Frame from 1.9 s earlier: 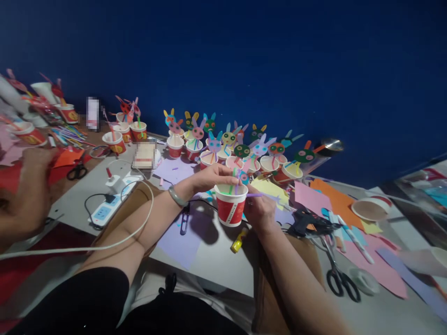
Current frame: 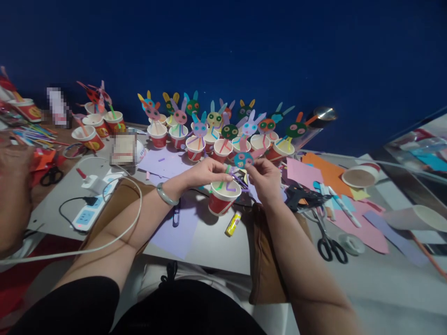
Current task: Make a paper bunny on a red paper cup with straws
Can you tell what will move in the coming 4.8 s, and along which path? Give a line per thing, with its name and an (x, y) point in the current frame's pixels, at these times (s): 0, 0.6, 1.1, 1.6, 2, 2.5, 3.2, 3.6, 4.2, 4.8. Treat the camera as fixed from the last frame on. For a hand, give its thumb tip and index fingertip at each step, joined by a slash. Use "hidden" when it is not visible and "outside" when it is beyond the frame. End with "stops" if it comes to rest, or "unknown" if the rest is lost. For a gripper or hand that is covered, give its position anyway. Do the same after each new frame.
left hand: (240, 182)/(225, 184) (236, 186)/(224, 186) (234, 188)/(226, 187) stops
right hand: (243, 164)/(249, 168) (240, 168)/(243, 171) (234, 174)/(237, 174) (232, 176)/(238, 177) (232, 176)/(237, 174) (229, 179)/(237, 167) (226, 179)/(235, 162) (230, 177)/(236, 161) (235, 171)/(237, 159) (227, 176)/(234, 160)

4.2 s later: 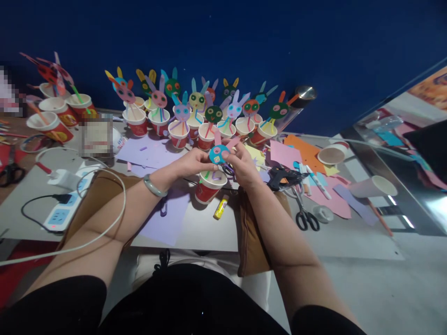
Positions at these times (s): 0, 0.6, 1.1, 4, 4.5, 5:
left hand: (222, 172)/(215, 171) (219, 172)/(216, 172) (218, 170)/(214, 172) (219, 170)/(216, 167) (218, 165)/(217, 165) (218, 163)/(215, 163)
right hand: (220, 154)/(222, 143) (212, 160)/(219, 143) (213, 158)/(218, 143) unknown

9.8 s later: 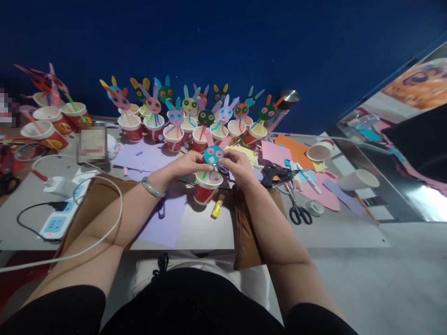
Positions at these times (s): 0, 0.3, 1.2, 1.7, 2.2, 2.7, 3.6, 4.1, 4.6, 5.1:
red paper cup with straws and a blue, pink-eared bunny head: (207, 182) (208, 184) (210, 187) (209, 187) (209, 186) (209, 186) (208, 184) (209, 184) (205, 171) (201, 163)
left hand: (219, 171)/(217, 170) (219, 175)/(216, 173) (220, 178)/(217, 176) (220, 178)/(214, 175) (220, 177)/(215, 174) (219, 175)/(215, 174) (218, 176)/(212, 174) (220, 176)/(214, 173) (213, 159)/(209, 157) (208, 147)/(206, 146)
right hand: (217, 160)/(217, 158) (214, 161)/(215, 161) (210, 163)/(216, 165) (210, 165)/(213, 165) (210, 164)/(214, 164) (210, 164)/(215, 164) (210, 165)/(213, 165) (209, 164)/(213, 163) (224, 147)/(225, 139) (207, 172)/(212, 141)

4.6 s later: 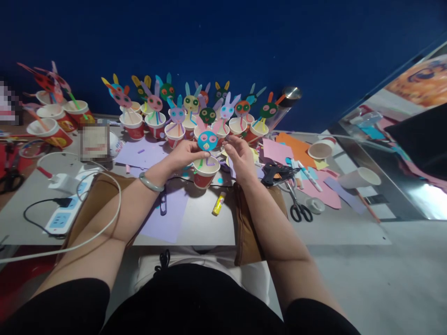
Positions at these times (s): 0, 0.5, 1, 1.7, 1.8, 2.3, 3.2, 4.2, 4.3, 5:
red paper cup with straws and a blue, pink-eared bunny head: (206, 168) (203, 160) (204, 161) (206, 159) (206, 159) (220, 144) (219, 144) (210, 155) (209, 158) (209, 165)
left hand: (214, 157)/(211, 155) (209, 145)/(207, 144) (210, 146)/(209, 146) (210, 145)/(207, 148) (209, 143)/(208, 146) (212, 145)/(203, 144) (213, 153)/(203, 140) (212, 168)/(211, 150) (211, 171)/(211, 154) (210, 180)/(212, 157)
right hand: (226, 144)/(227, 137) (208, 169)/(213, 139) (206, 173)/(214, 136) (205, 170)/(213, 135) (205, 170)/(213, 134) (218, 156)/(233, 127) (217, 158)/(230, 127) (240, 145)/(240, 143) (227, 162)/(227, 164) (221, 181)/(220, 181)

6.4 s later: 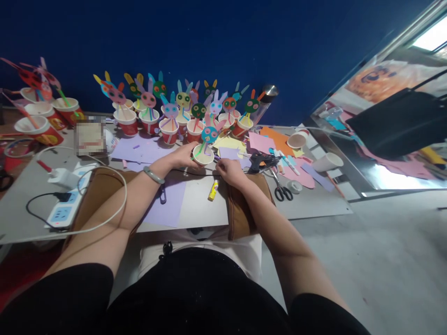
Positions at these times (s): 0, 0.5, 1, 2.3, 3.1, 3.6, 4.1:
left hand: (203, 169)/(203, 151) (204, 170)/(206, 152) (201, 167)/(199, 146) (211, 180)/(208, 182) (212, 184)/(206, 180) (213, 184)/(206, 180) (214, 186)/(209, 186)
right hand: (219, 167)/(216, 169) (220, 176)/(219, 179) (217, 178)/(217, 181) (210, 181)/(213, 182) (213, 180)/(213, 183) (213, 192)/(209, 193) (212, 185)/(213, 188)

